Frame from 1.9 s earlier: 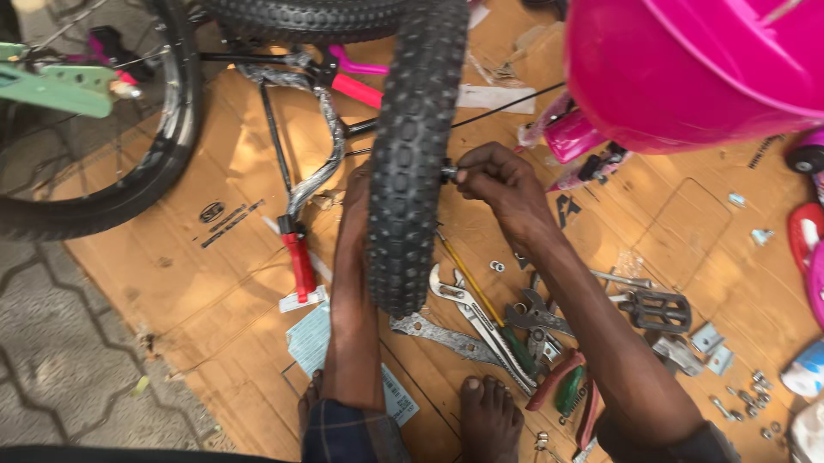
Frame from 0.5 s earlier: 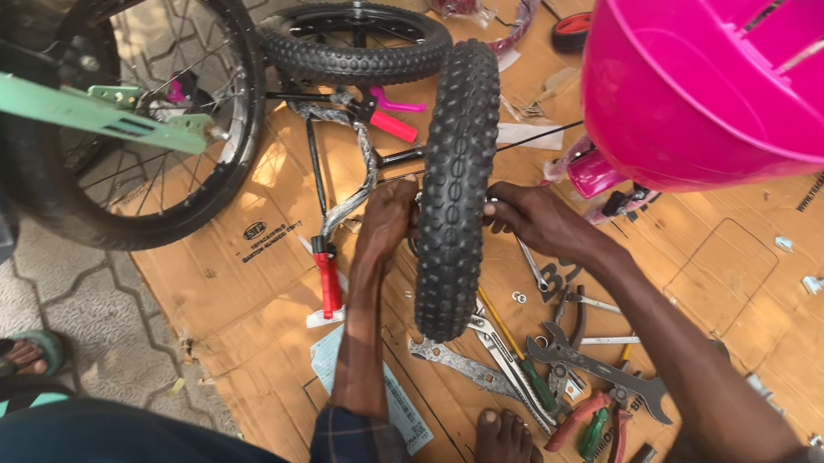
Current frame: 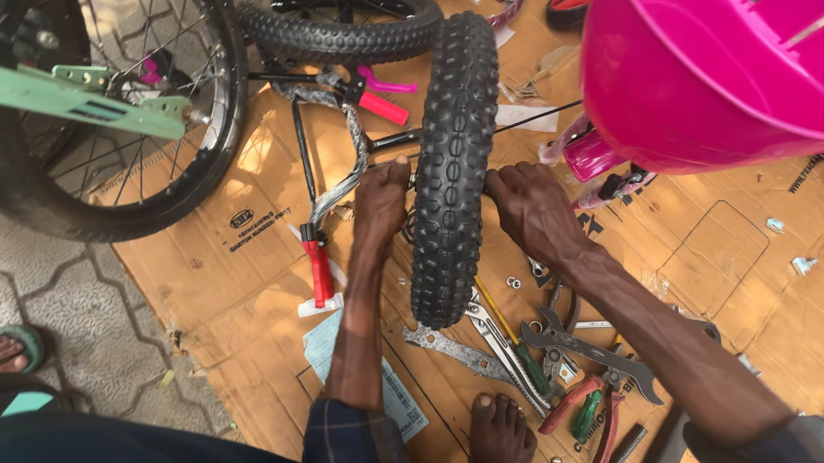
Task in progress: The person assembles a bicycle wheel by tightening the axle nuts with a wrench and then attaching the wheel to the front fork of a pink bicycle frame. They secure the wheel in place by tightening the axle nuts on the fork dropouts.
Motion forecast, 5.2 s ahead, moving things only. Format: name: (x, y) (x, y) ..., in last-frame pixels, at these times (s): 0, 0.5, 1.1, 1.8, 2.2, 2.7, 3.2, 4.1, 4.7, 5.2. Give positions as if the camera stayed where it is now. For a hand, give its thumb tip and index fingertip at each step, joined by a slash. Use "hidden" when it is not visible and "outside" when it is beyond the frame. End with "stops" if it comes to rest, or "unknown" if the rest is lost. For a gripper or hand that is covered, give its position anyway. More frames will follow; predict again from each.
small black bicycle wheel with knobby tire: (455, 174) (444, 159) (464, 138) (495, 136) (498, 132) (485, 126) (502, 137) (515, 145) (529, 134) (528, 128)
small silver axle nut: hidden hidden hidden hidden hidden (519, 144) (533, 155) (543, 167) (552, 159) (563, 152)
left hand: (387, 161)/(388, 198) (397, 142)/(392, 170) (410, 117)/(403, 162) (449, 118)/(445, 143) (451, 113)/(440, 153) (455, 109)/(452, 152) (466, 121)/(463, 159) (476, 132)/(474, 164) (495, 114)/(495, 153) (499, 109)/(494, 149)
right hand: (490, 196)/(486, 183) (473, 171)/(472, 192) (494, 162)/(490, 165) (515, 144)/(521, 175) (535, 152)/(533, 144) (522, 144)/(529, 142) (538, 161)/(547, 149) (546, 172)/(560, 163) (566, 155)/(564, 167) (587, 141)/(576, 137)

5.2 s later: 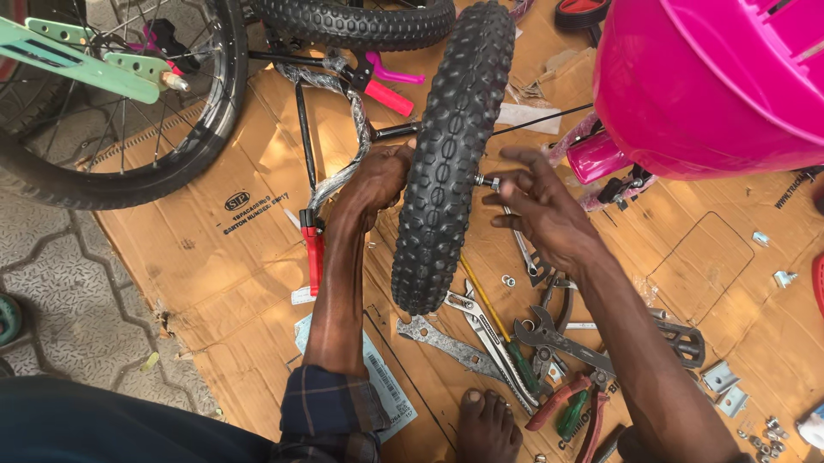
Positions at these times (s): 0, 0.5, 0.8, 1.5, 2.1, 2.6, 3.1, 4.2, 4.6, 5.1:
small black bicycle wheel with knobby tire: (451, 161) (458, 162) (464, 161) (418, 168) (357, 161) (364, 169) (372, 176) (375, 223) (356, 208) (378, 234)
flat multi-hole spanner: (449, 346) (449, 346) (449, 346) (449, 346) (449, 346) (449, 346) (407, 356) (569, 379) (660, 424) (590, 331)
silver offset ring spanner: (583, 325) (583, 325) (583, 325) (583, 325) (583, 325) (583, 325) (583, 325) hidden hidden (473, 214)
small silver axle nut: (496, 184) (502, 184) (503, 180) (488, 245) (477, 295) stops
left hand: (420, 139)/(416, 179) (420, 145)/(423, 179) (419, 142)/(422, 179) (364, 126)/(370, 119) (333, 89)/(306, 60) unknown
right hand: (504, 181)/(499, 173) (497, 196)/(487, 179) (508, 181)/(494, 175) (494, 278)/(487, 265) (585, 253)/(587, 251) (466, 345)/(461, 335) (422, 377)/(427, 353) (550, 374)/(567, 358) (650, 440)/(663, 435) (486, 245)/(469, 239)

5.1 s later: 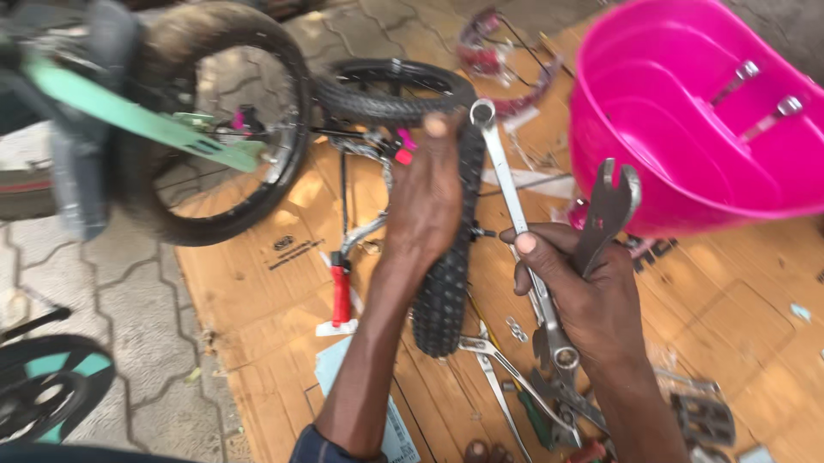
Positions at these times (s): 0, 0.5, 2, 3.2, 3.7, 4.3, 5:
small black bicycle wheel with knobby tire: (445, 238) (440, 219) (444, 239) (436, 240) (410, 233) (413, 228) (421, 230)
flat multi-hole spanner: (595, 244) (528, 227) (466, 166) (443, 239) (453, 340) (434, 329) (427, 332)
silver offset ring spanner: (521, 231) (471, 201) (367, 292) (371, 316) (367, 323) (371, 315) (366, 321)
left hand: (434, 123)/(454, 108) (445, 115)/(443, 122) (408, 246)/(413, 231) (417, 248)/(414, 233) (405, 246)/(397, 223) (398, 244)/(395, 227) (414, 247)/(417, 232)
right hand: (532, 244)/(518, 247) (483, 224)/(476, 214) (448, 181)/(467, 139) (456, 213)/(473, 181) (482, 297)/(468, 299) (461, 278)/(458, 255) (450, 271)/(458, 249)

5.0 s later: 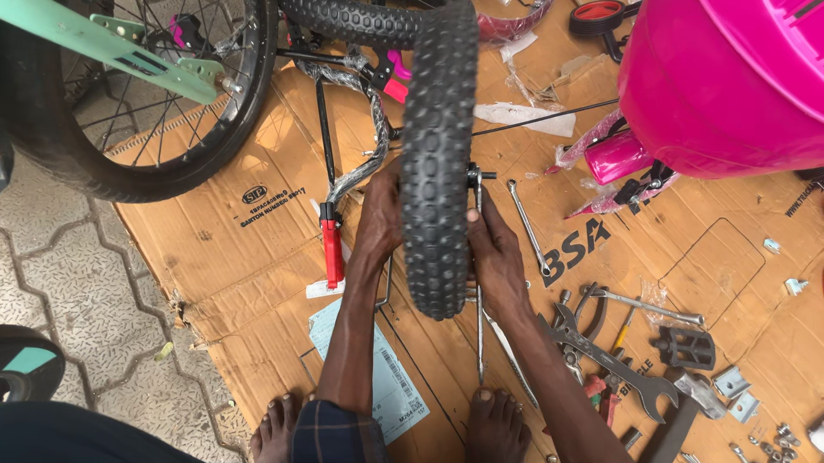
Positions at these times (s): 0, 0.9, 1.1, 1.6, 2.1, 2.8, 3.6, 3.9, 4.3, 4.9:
small black bicycle wheel with knobby tire: (438, 165) (490, 155) (502, 156) (528, 166) (512, 174) (548, 194) (403, 164) (386, 203) (406, 227) (412, 208)
flat multi-hole spanner: (480, 283) (490, 293) (504, 314) (552, 326) (541, 335) (705, 294) (525, 218) (526, 220) (497, 233) (493, 231)
silver offset ring spanner: (389, 273) (435, 159) (443, 160) (463, 172) (441, 210) (411, 262) (398, 310) (378, 269) (377, 287) hidden
left hand: (432, 185)/(430, 169) (460, 157)/(449, 141) (470, 154)/(444, 143) (482, 169)/(453, 168) (441, 186)/(454, 151) (465, 203)/(485, 169) (391, 168)/(405, 170) (392, 188)/(399, 201) (412, 209)/(411, 232) (402, 202)/(405, 215)
right hand: (475, 212)/(478, 186) (509, 205)/(490, 196) (504, 217)/(496, 212) (528, 202)/(515, 201) (523, 198)/(507, 200) (548, 162)/(530, 181) (521, 217)/(523, 183) (514, 237)/(520, 181) (481, 254)/(475, 198) (475, 242)/(487, 204)

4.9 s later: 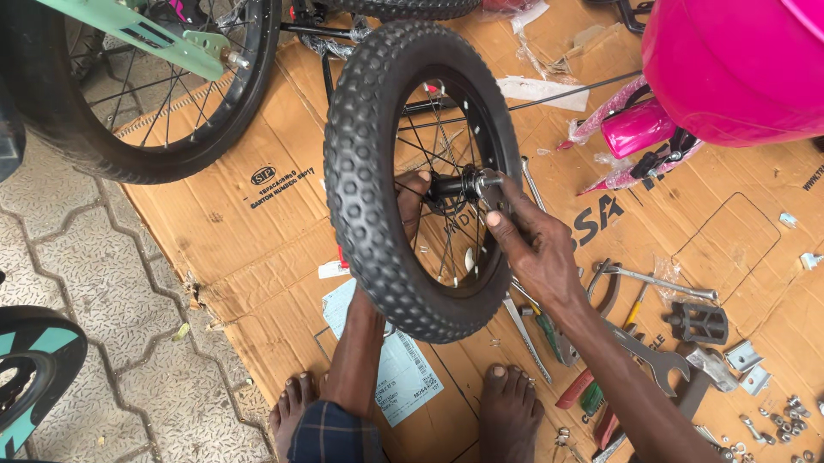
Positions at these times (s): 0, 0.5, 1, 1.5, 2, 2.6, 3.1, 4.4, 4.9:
small black bicycle wheel with knobby tire: (425, 184) (426, 175) (412, 161) (507, 114) (414, 114) (483, 97) (623, 115) (715, 100) (721, 120)
flat multi-hole spanner: (505, 208) (509, 239) (527, 274) (546, 332) (509, 313) stops
silver offset ring spanner: hidden hidden (404, 303) (389, 256) (424, 206) stops
pink child's bicycle frame with basket: (724, 77) (724, 77) (724, 77) (724, 77) (724, 77) (789, 31) outside outside (797, 82)
left hand: (415, 178)/(418, 192) (421, 185)/(427, 184) (405, 183)/(409, 170) (400, 144)/(403, 153) (415, 114)/(323, 20) (439, 112)/(399, 46) (544, 154)/(546, 71) (729, 124)/(687, 53) (707, 117)/(651, 109)
right hand: (490, 217)/(502, 178) (490, 210)/(500, 181) (517, 264)/(539, 230) (520, 201)/(564, 166) (608, 200)/(610, 191) (693, 148)/(659, 130) outside/(773, 63) outside/(808, 70) outside/(814, 86)

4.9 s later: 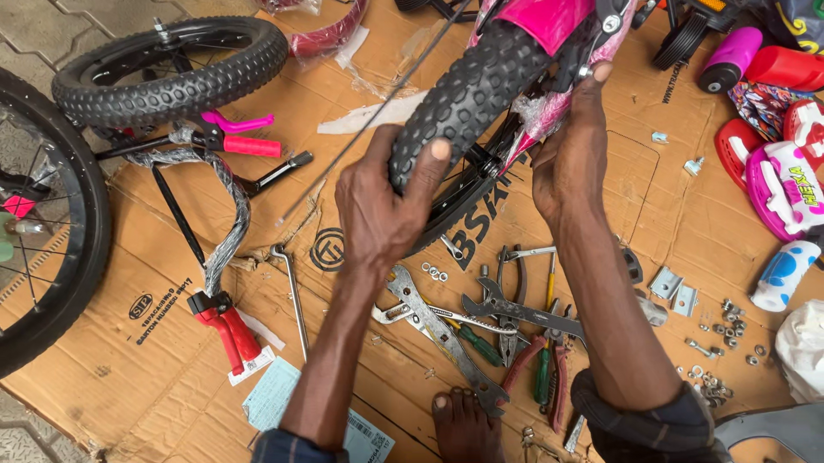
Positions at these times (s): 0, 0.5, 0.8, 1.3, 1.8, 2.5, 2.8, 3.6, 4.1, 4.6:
small black bicycle wheel with knobby tire: (466, 135) (462, 142) (469, 147) (489, 136) (502, 136) (493, 185) (496, 146) (500, 144) (496, 141) (489, 142)
pink child's bicycle frame with basket: (573, 41) (588, 33) stops
small silver axle nut: (443, 277) (443, 277) (443, 277) (443, 277) (443, 277) (454, 277) (468, 256) (516, 183) (526, 175) (520, 178)
left hand: (441, 145)/(413, 142) (446, 134)/(427, 148) (395, 100)/(429, 136) (422, 96)/(435, 136) (442, 98)/(458, 131) (551, 97)/(524, 70) (557, 93)/outside (549, 91)/(491, 13) stops
right hand: (603, 75)/(561, 55) (582, 90)/(566, 90) (549, 139)/(548, 131) (548, 139)/(546, 136) (475, 258)/(473, 247) (460, 272)/(453, 260) (457, 254)/(458, 249) (519, 184)/(527, 174) (534, 185)/(535, 168) (523, 183)/(525, 174)

